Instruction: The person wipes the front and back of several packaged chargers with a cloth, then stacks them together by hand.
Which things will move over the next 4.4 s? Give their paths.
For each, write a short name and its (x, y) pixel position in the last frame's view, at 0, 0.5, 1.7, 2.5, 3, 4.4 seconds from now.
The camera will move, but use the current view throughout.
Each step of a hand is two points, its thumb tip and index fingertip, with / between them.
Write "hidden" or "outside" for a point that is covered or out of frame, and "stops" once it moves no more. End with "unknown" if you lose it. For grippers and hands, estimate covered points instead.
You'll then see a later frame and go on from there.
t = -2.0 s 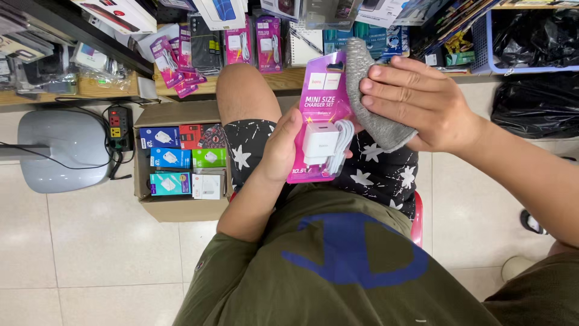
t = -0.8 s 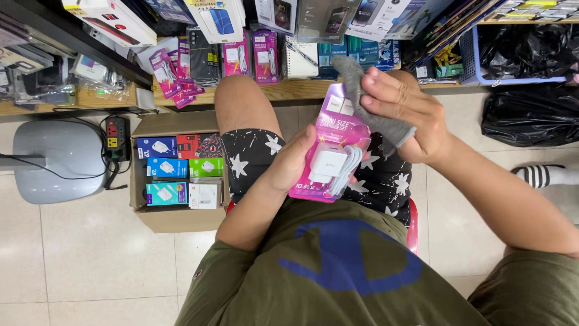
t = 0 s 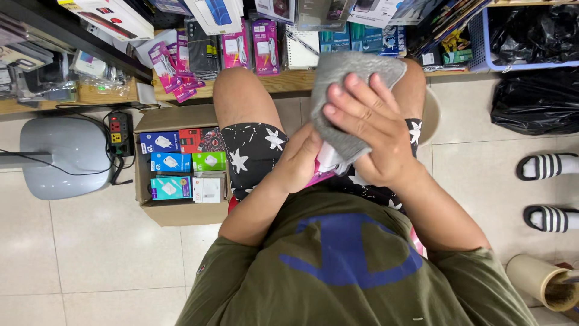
gray cloth: (348, 100) (400, 100) (332, 149) (327, 83) (369, 99) (370, 111)
pink packaged charger set: (327, 158) (330, 116) (332, 114) (313, 134) (306, 129) (286, 80)
left hand: (317, 132)/(340, 119) (302, 112)/(341, 100) (304, 122)/(342, 105) (289, 106)/(329, 117) (275, 99)/(303, 105) (262, 87)/(274, 66)
right hand: (342, 135)/(328, 109) (427, 99)/(414, 86) (318, 176)/(306, 154) (356, 124)/(325, 107) (413, 88)/(394, 92) (421, 119)/(396, 109)

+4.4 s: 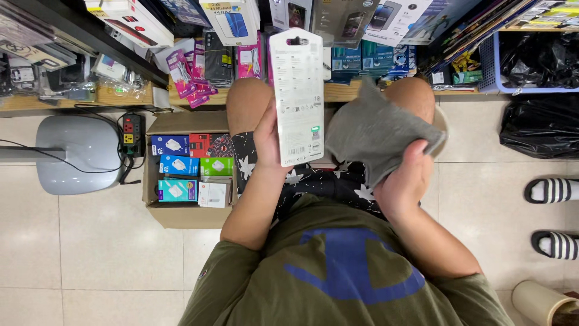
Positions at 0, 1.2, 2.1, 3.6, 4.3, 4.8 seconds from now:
gray cloth: (378, 131) (301, 167) (407, 75) (383, 91) (347, 105) (373, 104)
pink packaged charger set: (299, 98) (300, 101) (321, 117) (327, 122) (324, 172) (331, 123)
left hand: (276, 103)/(287, 84) (263, 99)/(326, 101) (294, 115)/(324, 94) (298, 121)/(319, 91) (314, 145)/(344, 114) (302, 132)/(328, 100)
right hand: (428, 142)/(403, 131) (301, 223)/(276, 187) (443, 70)/(424, 94) (409, 75)/(387, 80) (323, 151)/(309, 118) (380, 74)/(363, 82)

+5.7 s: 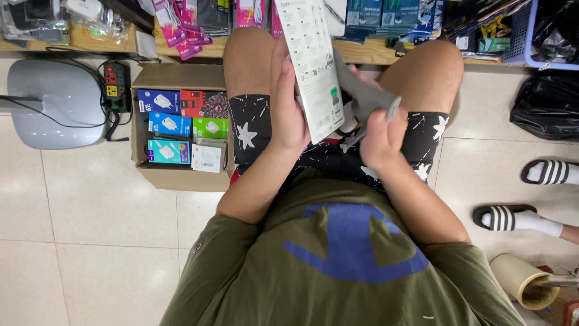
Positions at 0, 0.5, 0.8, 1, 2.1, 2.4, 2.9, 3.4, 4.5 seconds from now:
gray cloth: (364, 98) (345, 100) (386, 56) (427, 40) (311, 111) (315, 121) (378, 35) (381, 74) (358, 80)
pink packaged charger set: (312, 65) (332, 60) (362, 132) (375, 115) (315, 53) (321, 60) (352, 108) (331, 89) (308, 52)
left hand: (287, 66)/(296, 28) (315, 92)/(323, 53) (358, 119)/(370, 76) (355, 120)/(378, 80) (283, 69)/(329, 69) (289, 67)/(325, 52) (340, 95)/(363, 62) (295, 92)/(333, 71) (335, 74)/(283, 17)
right hand: (380, 113)/(359, 76) (336, 165)/(323, 120) (378, 102)/(377, 46) (454, 36)/(424, 1) (318, 188)/(299, 141) (303, 179)/(285, 151) (386, 54)/(376, 4) (396, 49)/(375, 57) (390, 53)/(373, 61)

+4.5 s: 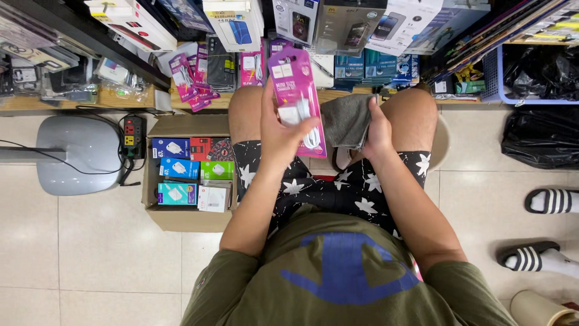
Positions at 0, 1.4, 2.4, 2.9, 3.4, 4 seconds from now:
pink packaged charger set: (297, 102) (275, 61) (280, 58) stops
pink packaged charger set: (251, 65) hidden (249, 61) (244, 71) (189, 87) (315, 49)
left hand: (320, 119)/(275, 76) (282, 67)/(276, 53) (264, 78)/(254, 53) (256, 93)/(222, 70) (220, 123)/(171, 98) (342, 114)/(300, 59)

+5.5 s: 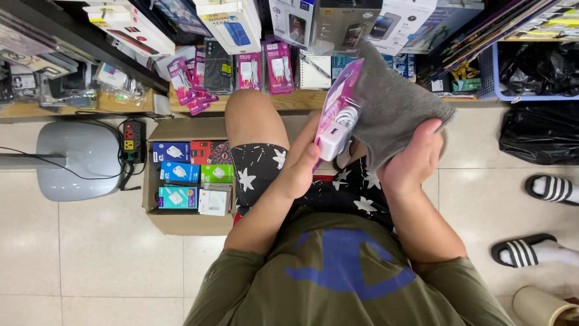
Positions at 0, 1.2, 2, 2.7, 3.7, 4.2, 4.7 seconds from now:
gray cloth: (394, 109) (383, 140) (360, 128) (354, 145) (309, 149) (321, 159) (299, 147)
pink packaged charger set: (337, 113) (306, 117) (336, 128) (328, 137) (295, 117) (291, 116) (285, 112)
left hand: (314, 145)/(338, 107) (283, 139)/(308, 113) (327, 175)/(328, 121) (324, 188)/(327, 132) (281, 159)/(296, 115) (284, 150)/(285, 98) (277, 134)/(283, 101)
right hand: (427, 127)/(417, 105) (429, 137)/(401, 141) (355, 154)/(344, 116) (338, 178)/(331, 159) (305, 194)/(299, 158) (332, 188)/(323, 156) (296, 179)/(285, 159)

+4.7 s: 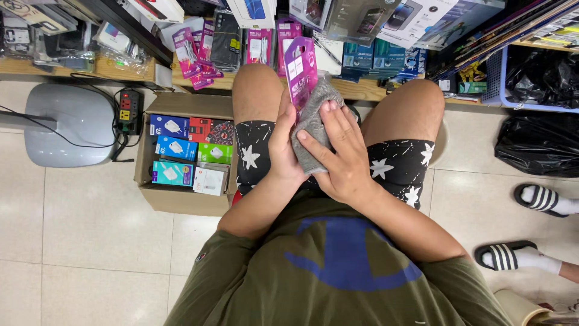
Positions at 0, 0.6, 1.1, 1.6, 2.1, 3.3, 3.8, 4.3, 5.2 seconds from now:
gray cloth: (315, 122) (315, 150) (308, 161) (310, 161) (307, 171) (379, 114) (352, 126) (332, 143) (341, 116)
pink packaged charger set: (302, 86) (295, 87) (271, 89) (271, 96) (263, 107) (319, 103) (311, 108) (284, 98) (293, 99)
left hand: (292, 108)/(301, 75) (273, 104)/(315, 86) (243, 107)/(280, 70) (257, 130)/(283, 82) (244, 151)/(293, 85) (300, 111)/(328, 105) (288, 134)/(314, 129) (255, 114)/(286, 98) (271, 121)/(304, 111)
right hand: (308, 155)/(299, 134) (312, 179)/(300, 157) (308, 180)/(294, 163) (314, 189)/(302, 154) (307, 188)/(293, 165) (387, 115)/(383, 105) (359, 137)/(347, 105) (336, 148)/(330, 132) (342, 127)/(340, 101)

